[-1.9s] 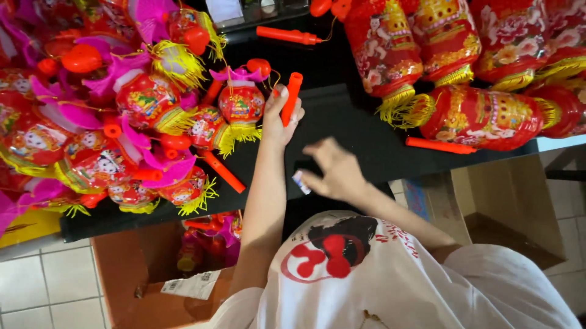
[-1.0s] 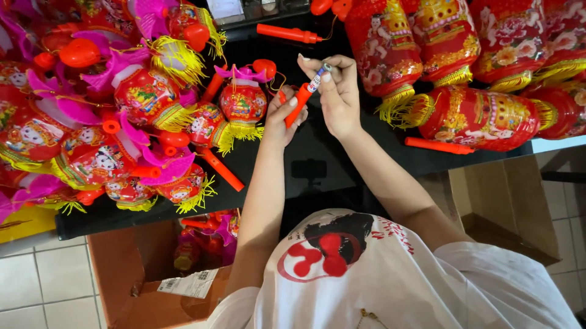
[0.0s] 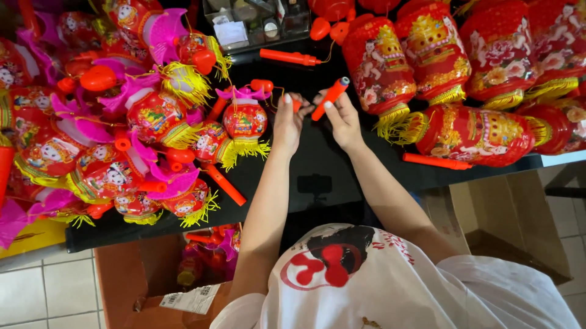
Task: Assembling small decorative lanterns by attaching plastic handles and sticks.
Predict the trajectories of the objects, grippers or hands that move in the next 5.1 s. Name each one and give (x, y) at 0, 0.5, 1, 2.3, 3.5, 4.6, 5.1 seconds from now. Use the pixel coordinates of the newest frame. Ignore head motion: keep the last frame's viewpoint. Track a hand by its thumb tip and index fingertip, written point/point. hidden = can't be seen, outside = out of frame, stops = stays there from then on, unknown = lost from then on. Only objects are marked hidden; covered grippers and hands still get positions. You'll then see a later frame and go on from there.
red plastic handle tube: (329, 100) (312, 109) (305, 103) (310, 115) (321, 123) stops
red handle cap on a string: (294, 103) (288, 93) (291, 89) (291, 97) (299, 101) (303, 101) (304, 103)
left hand: (285, 97)/(296, 98) (284, 92)/(288, 82) (296, 95)/(295, 84) (293, 100)/(297, 89) (302, 109)/(305, 93) (307, 107)/(308, 99) (310, 110)/(310, 100)
right hand: (329, 102)/(321, 91) (306, 114)/(307, 99) (315, 111)/(310, 100) (310, 118)/(305, 107) (321, 112)/(310, 121) (314, 111)/(304, 114) (316, 110)/(308, 112)

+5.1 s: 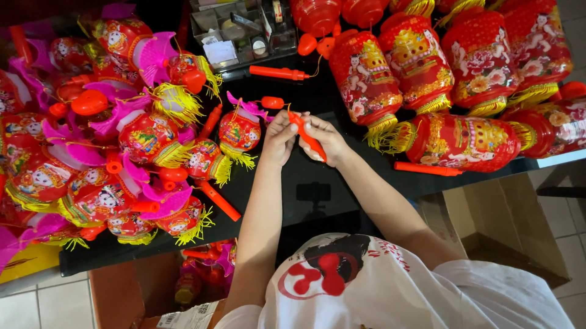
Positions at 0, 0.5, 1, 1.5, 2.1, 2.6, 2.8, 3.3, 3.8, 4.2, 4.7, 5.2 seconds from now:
small red lantern with pink top and yellow tassel: (240, 131) (240, 131) (251, 124) (285, 128) (297, 136) (301, 146) (305, 151) (294, 156) (279, 139) (290, 130) (288, 121) (295, 131)
red plastic handle tube: (309, 140) (310, 140) (325, 126) (328, 129) (325, 131) (328, 123) (337, 136) (339, 158) (327, 142) (327, 135) (318, 122) (328, 128)
red handle cap on a string: (293, 117) (293, 117) (314, 98) (315, 99) (319, 97) (335, 153) (344, 183) (336, 131) (322, 108) (314, 105) (310, 101) hidden
left hand: (299, 124)/(299, 113) (297, 124)/(299, 114) (296, 138)/(276, 116) (290, 130)/(271, 118) (280, 142)/(288, 125) (294, 180)/(300, 135) (299, 179)/(308, 160) (295, 185)/(281, 147) (250, 142)/(296, 138) (287, 145)/(277, 125) (290, 138)/(273, 113) (299, 153)/(277, 112)
right hand: (306, 124)/(297, 125) (304, 128)/(300, 129) (323, 118)/(320, 117) (327, 116)/(319, 115) (326, 115)/(314, 112) (332, 150)/(328, 139) (344, 162)/(333, 160) (338, 158)/(331, 141) (331, 124)/(314, 123) (324, 126)/(317, 120) (304, 146)/(302, 130) (314, 144)/(306, 117)

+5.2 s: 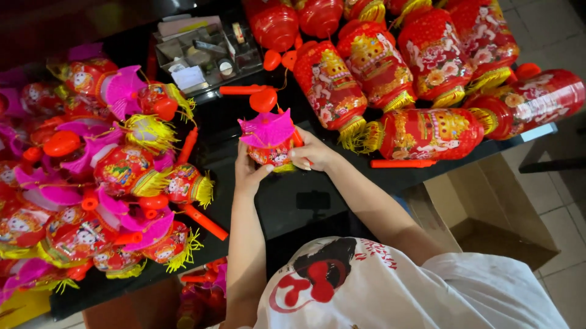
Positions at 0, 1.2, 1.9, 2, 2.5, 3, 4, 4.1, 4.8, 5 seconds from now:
small red lantern with pink top and yellow tassel: (270, 146) (271, 149) (251, 152) (254, 156) (248, 167) (205, 149) stops
red plastic handle tube: (299, 140) (296, 137) (297, 136) (297, 137) (298, 143) (298, 140) (280, 131) (279, 132) (276, 134) (273, 134)
red handle cap on a string: hidden hidden (283, 110) (282, 113) (277, 120) (279, 116) (248, 127) (247, 129) stops
left hand: (275, 167)/(249, 131) (264, 166)/(249, 135) (244, 156)/(235, 138) (250, 157)/(238, 144) (249, 165)/(215, 158) (300, 153)/(291, 152) (255, 131)/(253, 119) (254, 132)/(253, 121) (250, 134)/(248, 123) (251, 134)/(249, 123)
right hand: (287, 157)/(276, 132) (286, 160)/(275, 128) (300, 121)/(283, 123) (298, 124)/(285, 125) (293, 130)/(288, 132) (294, 131)/(290, 134) (291, 130)/(283, 126) (288, 134)/(282, 127) (284, 139)/(284, 129) (290, 132)/(283, 132)

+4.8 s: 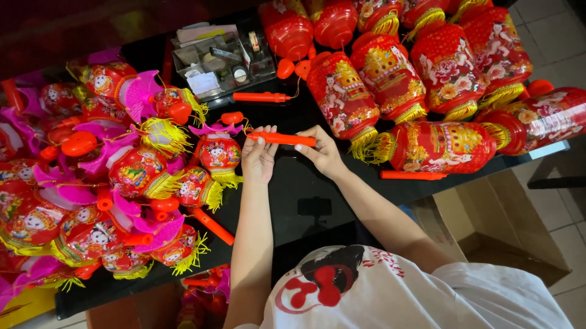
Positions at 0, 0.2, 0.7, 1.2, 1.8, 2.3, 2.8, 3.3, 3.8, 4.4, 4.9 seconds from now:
red plastic handle tube: (289, 140) (286, 140) (286, 140) (285, 139) (287, 137) (286, 139) (284, 143) (271, 164) (266, 122) (277, 142) (287, 132)
blue and white battery: hidden hidden hidden hidden hidden hidden (257, 135) (256, 146) (266, 157) (274, 149) (279, 142)
left hand: (263, 139)/(262, 128) (264, 139)/(262, 128) (261, 138)/(260, 128) (261, 138)/(259, 127) (259, 137)/(258, 128) (258, 136)/(258, 127) (252, 132)/(255, 127) (241, 132)/(252, 130) (252, 130)/(265, 127) (255, 132)/(268, 130) (263, 130)/(265, 122)
right hand: (297, 145)/(298, 135) (303, 138)/(296, 138) (301, 141)/(297, 134) (304, 135)/(297, 135) (300, 142)/(296, 133) (298, 144)/(295, 138) (293, 148)/(291, 142) (272, 171)/(270, 169) (261, 113)/(262, 111) (271, 155)/(273, 137) (287, 143)/(289, 126)

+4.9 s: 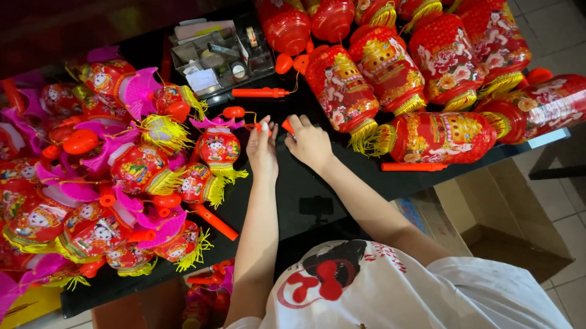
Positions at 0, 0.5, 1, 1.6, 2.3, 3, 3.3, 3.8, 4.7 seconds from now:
red plastic handle tube: (289, 127) (301, 152) (296, 150) (296, 152) (293, 147) stops
red handle cap on a string: (259, 127) (266, 129) (267, 136) (267, 135) (262, 134) stops
left hand: (266, 125)/(267, 117) (267, 130)/(268, 121) (269, 136)/(269, 132) (268, 138)/(267, 131) (268, 137)/(264, 125) (266, 136)/(263, 125) (268, 137)/(266, 124) (264, 136)/(265, 127) (261, 136)/(264, 129)
right hand: (289, 138)/(290, 121) (287, 151)/(287, 133) (292, 159)/(292, 156) (294, 157)/(296, 148) (294, 152)/(292, 143) stops

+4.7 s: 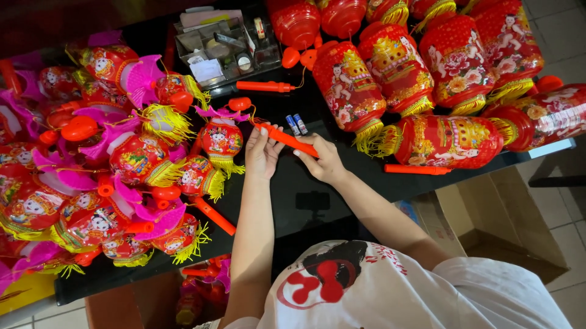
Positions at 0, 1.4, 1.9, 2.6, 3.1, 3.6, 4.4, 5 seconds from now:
left hand: (265, 130)/(268, 123) (275, 133)/(273, 121) (272, 132)/(269, 123) (271, 133)/(270, 119) (274, 134)/(272, 120) stops

